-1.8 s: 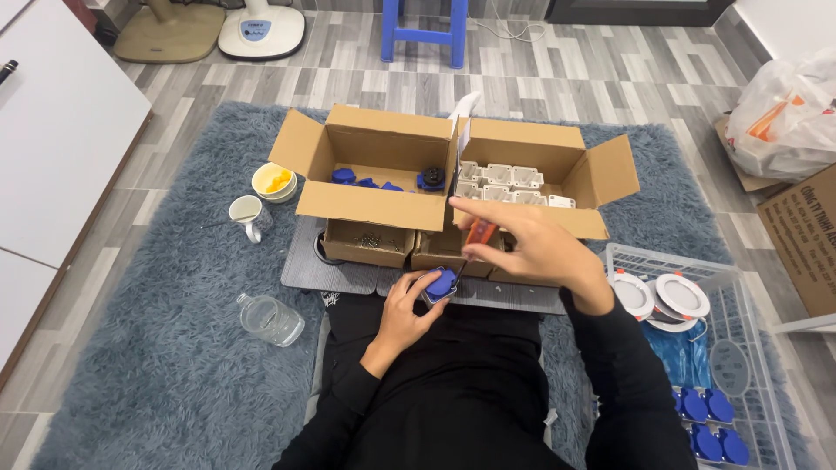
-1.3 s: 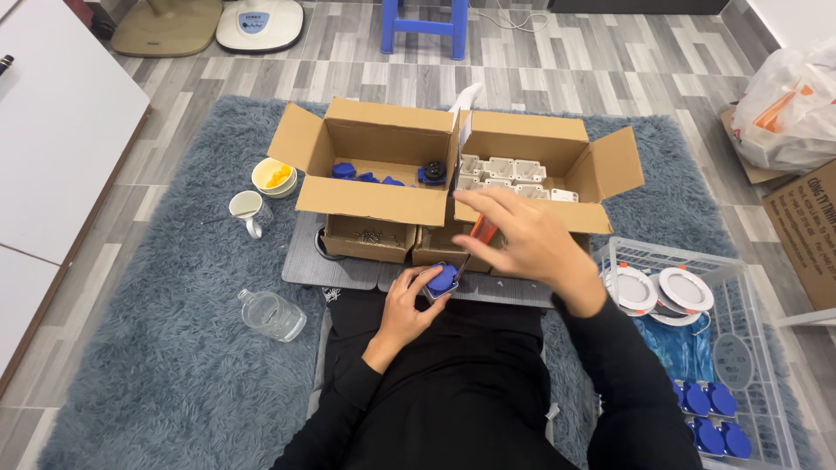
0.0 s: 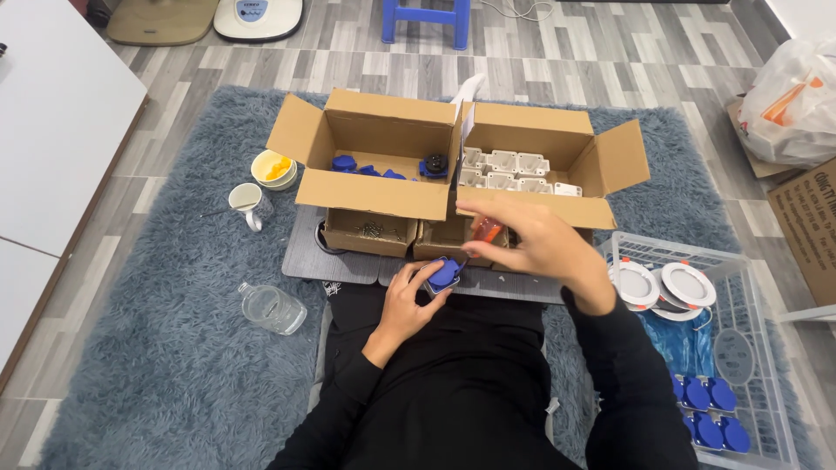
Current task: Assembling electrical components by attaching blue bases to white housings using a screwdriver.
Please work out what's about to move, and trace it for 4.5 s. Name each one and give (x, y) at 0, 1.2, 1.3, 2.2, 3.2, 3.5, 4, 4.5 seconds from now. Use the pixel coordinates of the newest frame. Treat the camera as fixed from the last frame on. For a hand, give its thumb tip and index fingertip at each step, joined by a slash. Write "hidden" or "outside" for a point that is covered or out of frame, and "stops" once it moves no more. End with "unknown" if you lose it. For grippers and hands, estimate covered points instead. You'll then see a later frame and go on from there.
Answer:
orange-handled screwdriver: (483, 236) (475, 239) (475, 243) (495, 221) (457, 217) (476, 215) (490, 214) (500, 219)
left hand: (450, 292)/(442, 263) (450, 292)/(441, 264) (449, 293)/(442, 263) (449, 291)/(440, 263) (409, 251)/(409, 226) (397, 238)/(393, 217) (384, 226)/(389, 222) (380, 231)/(378, 224)
right hand: (474, 249)/(461, 206) (459, 252)/(449, 206) (474, 251)/(453, 213) (495, 225)/(535, 176) (452, 220)/(471, 198) (484, 213)/(512, 192) (508, 210)/(538, 191) (518, 214)/(552, 197)

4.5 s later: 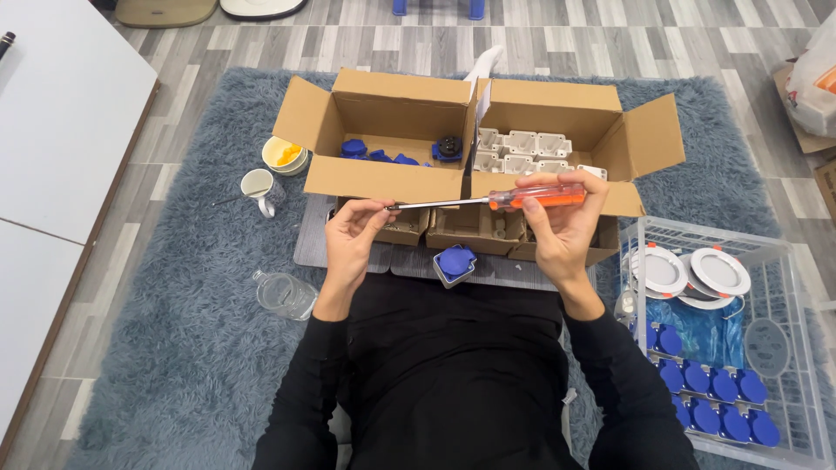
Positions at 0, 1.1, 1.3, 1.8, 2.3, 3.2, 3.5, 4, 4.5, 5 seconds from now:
orange-handled screwdriver: (509, 200) (535, 226) (528, 233) (517, 234) (493, 234) (490, 240) stops
small metal screw: (392, 208) (466, 259) (467, 263) (463, 263) hidden hidden hidden hidden hidden hidden
left hand: (386, 213)/(383, 205) (447, 292)/(468, 260) (457, 284)/(468, 255) (466, 284)/(467, 253) stops
right hand: (528, 194)/(565, 175) (537, 230)/(573, 180) (530, 242)/(559, 194) (519, 246)/(541, 195) (484, 249)/(492, 202) (483, 251)/(478, 213) (465, 238)/(476, 197) (482, 249)/(473, 209) (492, 254)/(466, 205) (461, 245)/(464, 202)

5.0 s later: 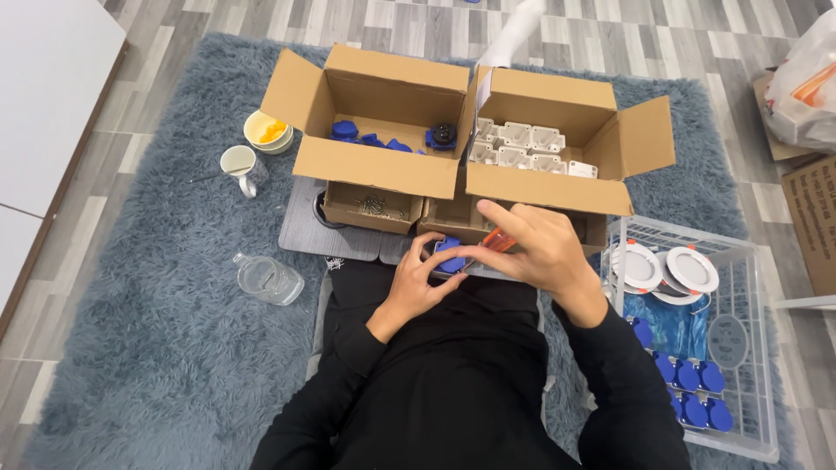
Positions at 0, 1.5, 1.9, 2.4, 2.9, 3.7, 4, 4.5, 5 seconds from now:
orange-handled screwdriver: (495, 242) (504, 240) (500, 239) (506, 241) (518, 238) (519, 234) (514, 241) (508, 249) (474, 213)
right hand: (468, 243)/(476, 200) (478, 234)/(503, 191) (500, 249)/(497, 204) (507, 256)/(496, 201) (491, 239)/(517, 193) (494, 230)/(518, 189) (513, 255)/(515, 210) (496, 256)/(514, 208) (465, 217)/(500, 199)

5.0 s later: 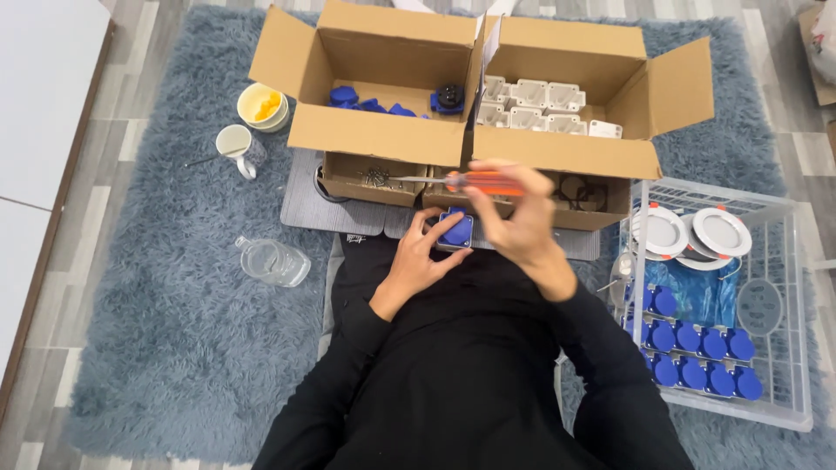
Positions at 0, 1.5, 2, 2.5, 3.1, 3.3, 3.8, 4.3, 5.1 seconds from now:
orange-handled screwdriver: (470, 181) (506, 170) (512, 170) (515, 172) (517, 175) (519, 178) (459, 218) (385, 210) (445, 209)
small metal screw: hidden (392, 169) (384, 168) (394, 174) (397, 179) (401, 186) (414, 212) (433, 247) hidden
left hand: (469, 251)/(461, 214) (393, 175)/(393, 162) (381, 170)/(382, 164) (392, 174)/(395, 169) (397, 178)/(402, 173) (394, 189)/(406, 178) (454, 239)/(463, 208) (408, 221)/(355, 173) (464, 221)/(455, 185)
right hand: (462, 186)/(498, 165) (523, 170)/(570, 151) (529, 168)/(578, 149) (539, 167)/(587, 148) (537, 172)/(588, 151) (534, 178)/(586, 149) (432, 240)/(459, 185) (460, 251)/(471, 223) (443, 251)/(454, 226)

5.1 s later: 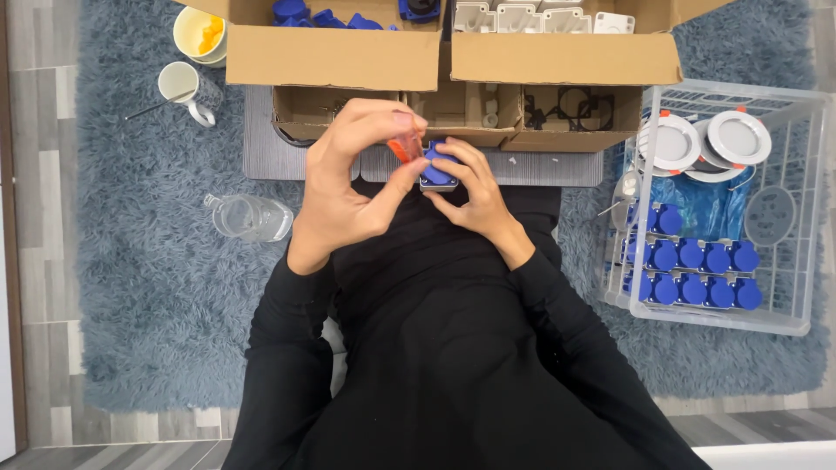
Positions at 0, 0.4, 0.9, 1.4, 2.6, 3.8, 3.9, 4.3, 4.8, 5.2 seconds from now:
orange-handled screwdriver: (406, 149) (403, 149) (403, 149) (405, 155) (405, 150) (228, 116) (246, 113) (281, 107) (233, 151) (317, 208)
small metal screw: hidden hidden hidden hidden hidden hidden hidden hidden (366, 115) (433, 192)
left hand: (432, 161)/(413, 119) (405, 151)/(408, 120) (395, 148)/(414, 116) (394, 155)/(419, 115) (412, 158)/(422, 113) (244, 114)/(105, 91) (266, 110)/(165, 90) (300, 108)/(233, 84) (249, 144)/(115, 150) (333, 213)/(215, 190)
right hand: (423, 187)/(432, 158) (427, 193)/(434, 162) (426, 194)/(434, 162) (424, 190)/(433, 161) (423, 190)/(432, 159) (423, 185)/(432, 156) (424, 185)/(432, 157) (424, 188)/(431, 160) (423, 195)/(431, 160) (439, 194)/(429, 184)

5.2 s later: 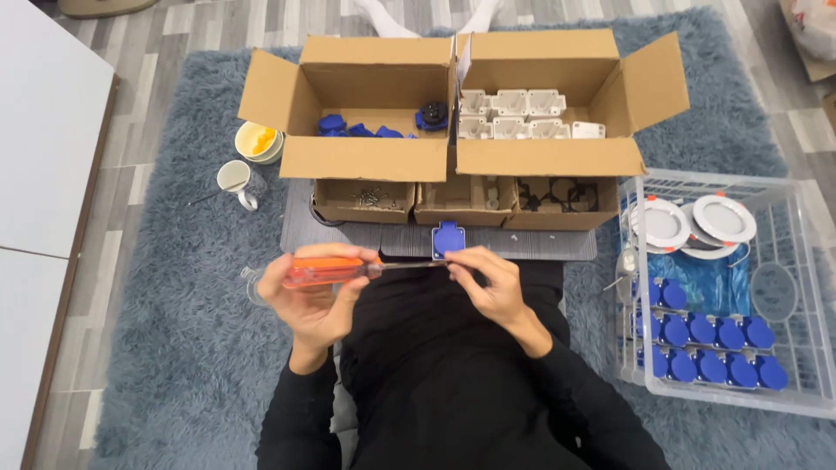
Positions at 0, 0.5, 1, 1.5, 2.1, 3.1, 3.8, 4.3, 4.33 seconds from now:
orange-handled screwdriver: (353, 268) (352, 270) (347, 265) (361, 249) (324, 240) (389, 195) (417, 197) stops
small metal screw: (447, 262) (455, 267) (464, 265) (485, 263) (438, 240) hidden hidden hidden hidden
left hand: (363, 274)/(280, 250) (358, 275)/(272, 246) (356, 268)/(267, 240) (373, 252)/(287, 224) (337, 239)/(244, 218) (412, 207)/(379, 160) (438, 204)/(444, 164) (404, 186)/(431, 148) (406, 188)/(430, 147)
right hand: (451, 264)/(443, 255) (463, 263)/(462, 257) (471, 264)/(471, 256) (489, 267)/(494, 264) (449, 266)/(462, 237) (436, 259)/(444, 260) stops

